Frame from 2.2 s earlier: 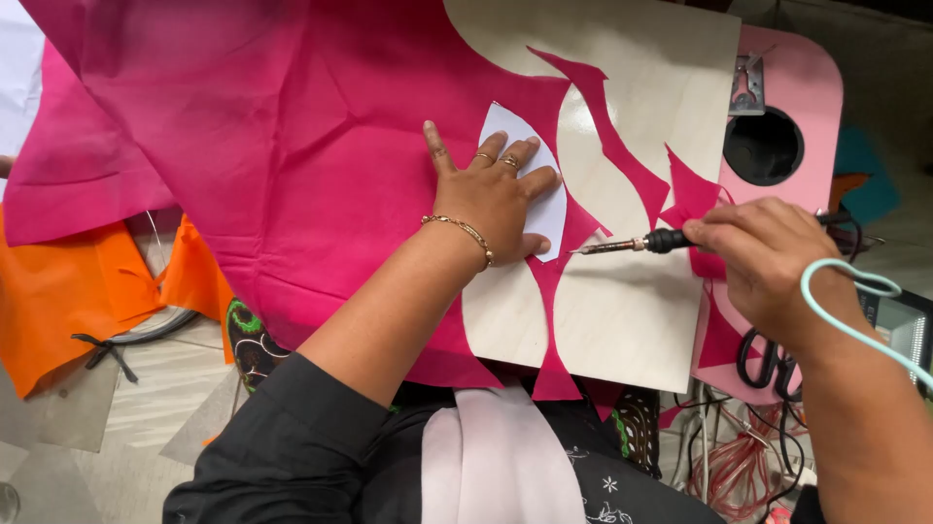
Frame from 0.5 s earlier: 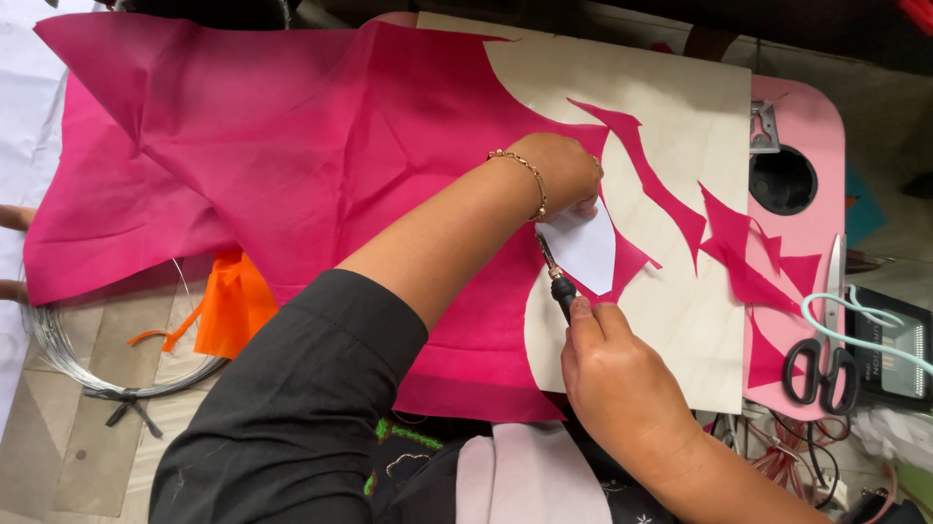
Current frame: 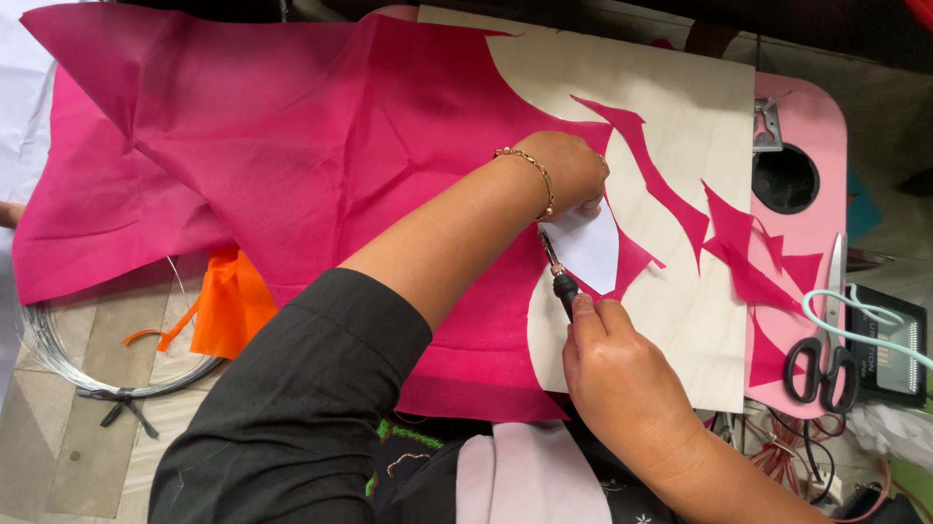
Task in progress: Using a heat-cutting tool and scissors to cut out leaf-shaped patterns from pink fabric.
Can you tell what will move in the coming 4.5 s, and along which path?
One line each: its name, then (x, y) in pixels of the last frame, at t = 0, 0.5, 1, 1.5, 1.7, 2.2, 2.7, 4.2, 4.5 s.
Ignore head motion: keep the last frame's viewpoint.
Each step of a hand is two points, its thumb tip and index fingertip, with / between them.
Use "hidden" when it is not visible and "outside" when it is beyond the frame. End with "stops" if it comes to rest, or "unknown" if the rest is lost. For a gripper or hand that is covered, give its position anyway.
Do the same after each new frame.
soldering iron heat cutter: (566, 288) (567, 288) (569, 289) (575, 294) (578, 298) (589, 302) (599, 306) (614, 316) (619, 316)
left hand: (578, 201)/(578, 192) (581, 198)/(576, 192) (579, 198)/(580, 189) (580, 200)/(582, 189) (560, 206)/(579, 190) (537, 209)/(584, 198) (541, 213)/(573, 219) (553, 231)/(575, 218) (551, 232)/(581, 215)
right hand: (577, 332)/(580, 296) (577, 333)/(580, 297) (583, 334)/(582, 297) (591, 345)/(590, 301) (593, 347)/(594, 302) (610, 349)/(606, 308) (621, 351)/(616, 312) (639, 357)/(635, 317) (648, 358)/(638, 319)

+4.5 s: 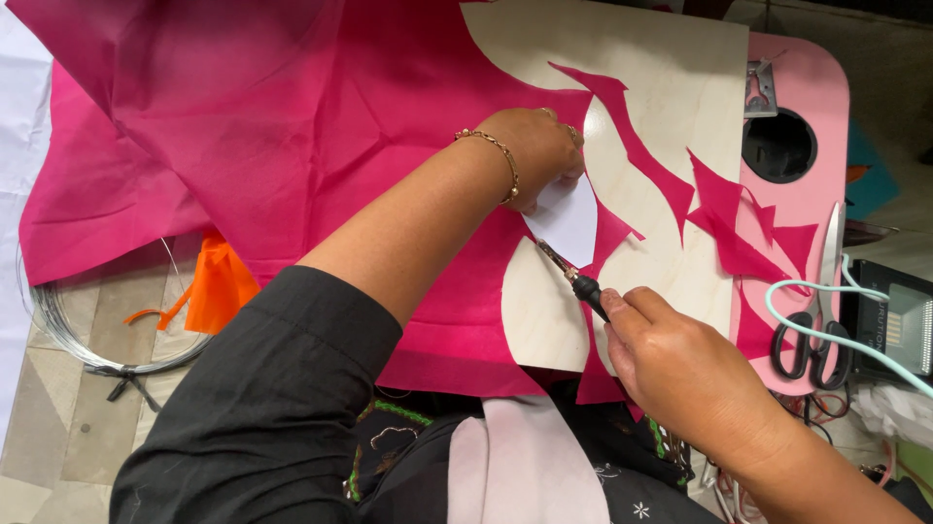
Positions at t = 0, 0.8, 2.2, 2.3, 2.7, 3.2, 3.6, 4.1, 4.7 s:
soldering iron heat cutter: (588, 290) (597, 291) (613, 296) (613, 296) (619, 297) (623, 301) (626, 304) (630, 306) (636, 310)
left hand: (527, 207)/(559, 189) (530, 218)/(560, 189) (548, 234)/(567, 186) (547, 237)/(568, 186) (546, 232)/(574, 180) (551, 241)/(576, 178) (553, 245)/(578, 178) (556, 248)/(581, 175) (560, 250)/(580, 175)
right hand: (615, 332)/(607, 292) (627, 334)/(617, 293) (648, 338)/(636, 301) (651, 339)/(638, 300) (658, 338)/(645, 299) (662, 344)/(649, 303) (666, 347)/(651, 306) (671, 349)/(656, 309) (676, 355)/(661, 314)

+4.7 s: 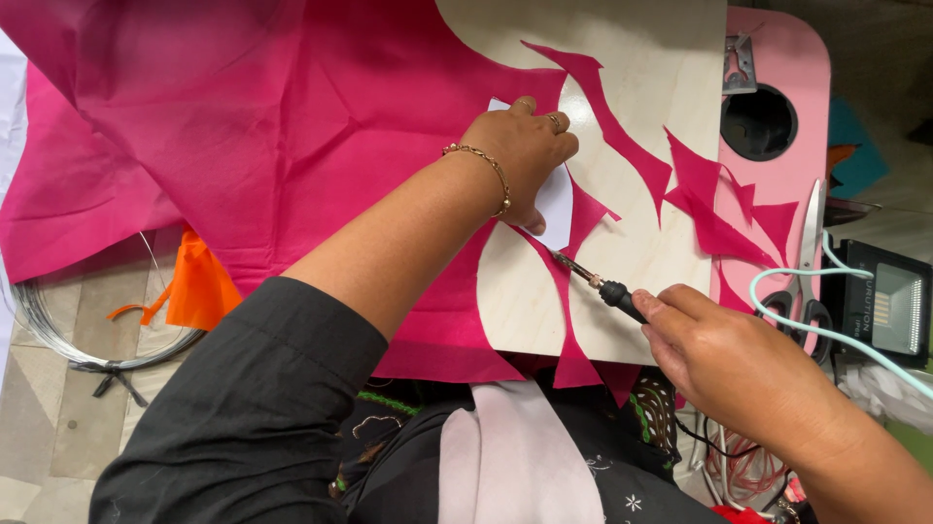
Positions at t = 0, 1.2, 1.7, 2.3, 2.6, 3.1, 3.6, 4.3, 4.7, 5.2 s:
soldering iron heat cutter: (614, 294) (622, 299) (625, 300) (633, 302) (685, 261) (740, 71) (620, 13) (519, 59) (490, 72) (484, 79)
left hand: (538, 236)/(558, 159) (537, 236)/(558, 158) (537, 236)/(558, 158) (536, 231)/(553, 156) (532, 222)/(542, 179) (600, 247)/(553, 186) (621, 264)/(552, 185) (627, 253)/(554, 192) (626, 245)/(557, 197) (627, 249)/(559, 198)
right hand: (653, 338)/(638, 297) (661, 344)/(646, 305) (665, 346)/(650, 307) (675, 347)/(658, 309) (713, 311)/(709, 269) (746, 132)/(761, 83) (649, 5)/(642, 1) outside/(520, 37) (498, 12)/(487, 52) (510, 8)/(482, 57)

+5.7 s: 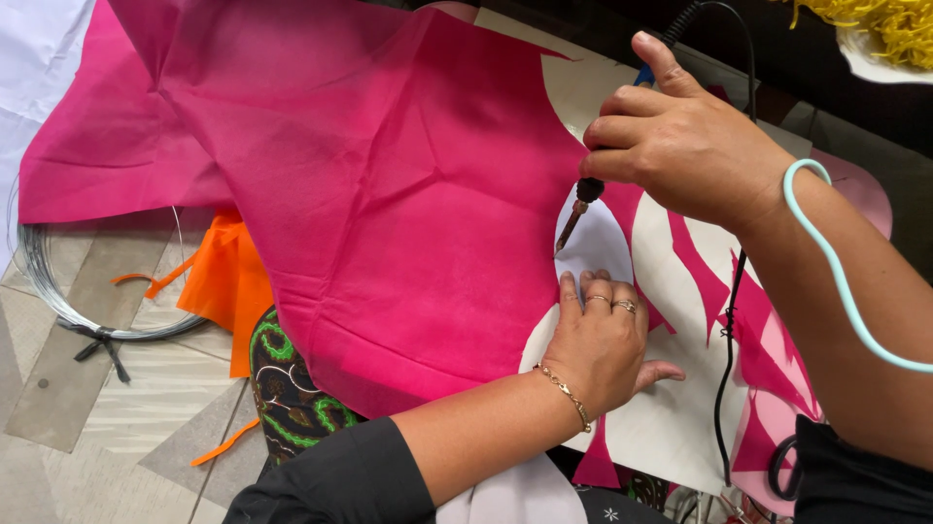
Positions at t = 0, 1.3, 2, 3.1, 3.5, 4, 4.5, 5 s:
soldering iron heat cutter: (590, 186) (589, 177) (592, 172) (603, 157) (605, 152) (608, 146) (609, 142) (612, 137)
left hand: (685, 374)/(621, 302) (681, 341)/(612, 277) (685, 344)/(610, 281) (687, 334)/(602, 243) (687, 329)/(600, 245) (685, 319)/(595, 248) (682, 311)/(595, 232) (679, 310)/(595, 228)
right hand: (632, 137)/(590, 168) (622, 129)/(591, 156) (626, 125)/(596, 154) (620, 115)/(612, 136) (628, 105)/(614, 133) (633, 100)/(616, 126) (638, 96)/(618, 121) (642, 89)/(623, 118)

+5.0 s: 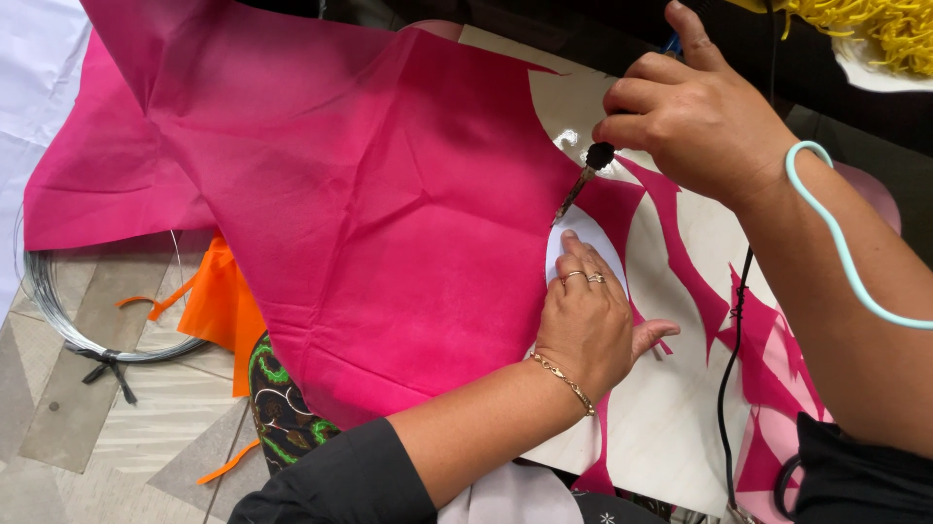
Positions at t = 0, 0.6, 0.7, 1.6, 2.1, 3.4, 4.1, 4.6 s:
soldering iron heat cutter: (601, 154) (600, 160) (600, 160) (605, 152) (607, 153) (619, 156) stops
right hand: (630, 105)/(611, 135) (630, 116)/(609, 141) (627, 116)/(610, 139) (633, 108)/(615, 132) (633, 111)/(617, 132) (657, 113)/(632, 136) (660, 119)/(641, 143) (668, 116)/(643, 139)

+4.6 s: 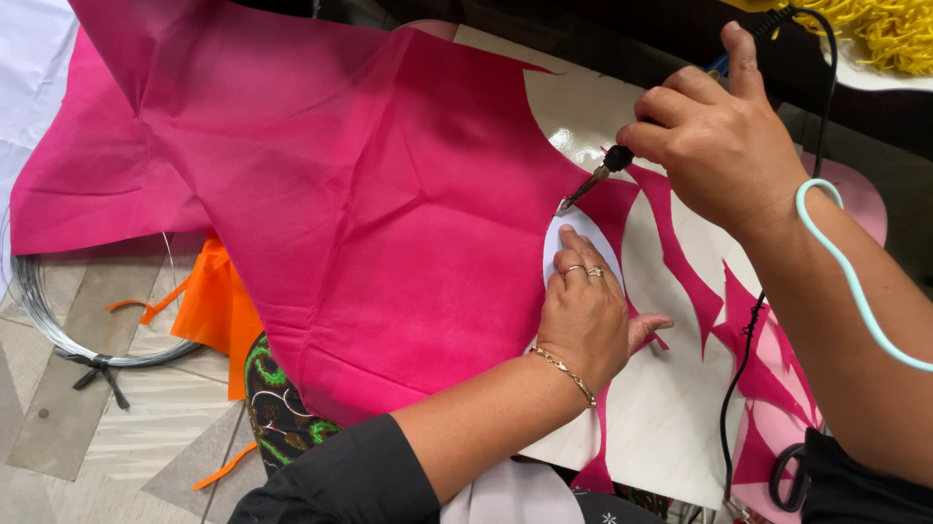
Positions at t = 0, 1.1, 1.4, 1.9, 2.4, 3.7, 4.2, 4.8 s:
soldering iron heat cutter: (618, 157) (625, 153) (625, 151) (628, 149) (631, 147) (639, 146) (917, 262) (917, 229)
left hand: (670, 323)/(584, 237) (671, 318)/(584, 237) (671, 319)/(584, 237) (668, 317)/(581, 233) (667, 316)/(580, 232) (667, 315)/(582, 232) (646, 302)/(578, 232) (632, 341)/(580, 271)
right hand: (659, 116)/(635, 139) (673, 109)/(646, 134) (674, 110)/(647, 135) (675, 111)/(648, 134) (675, 109)/(652, 128) (687, 105)/(659, 126) (930, 275)/outside (919, 258)/(928, 258)

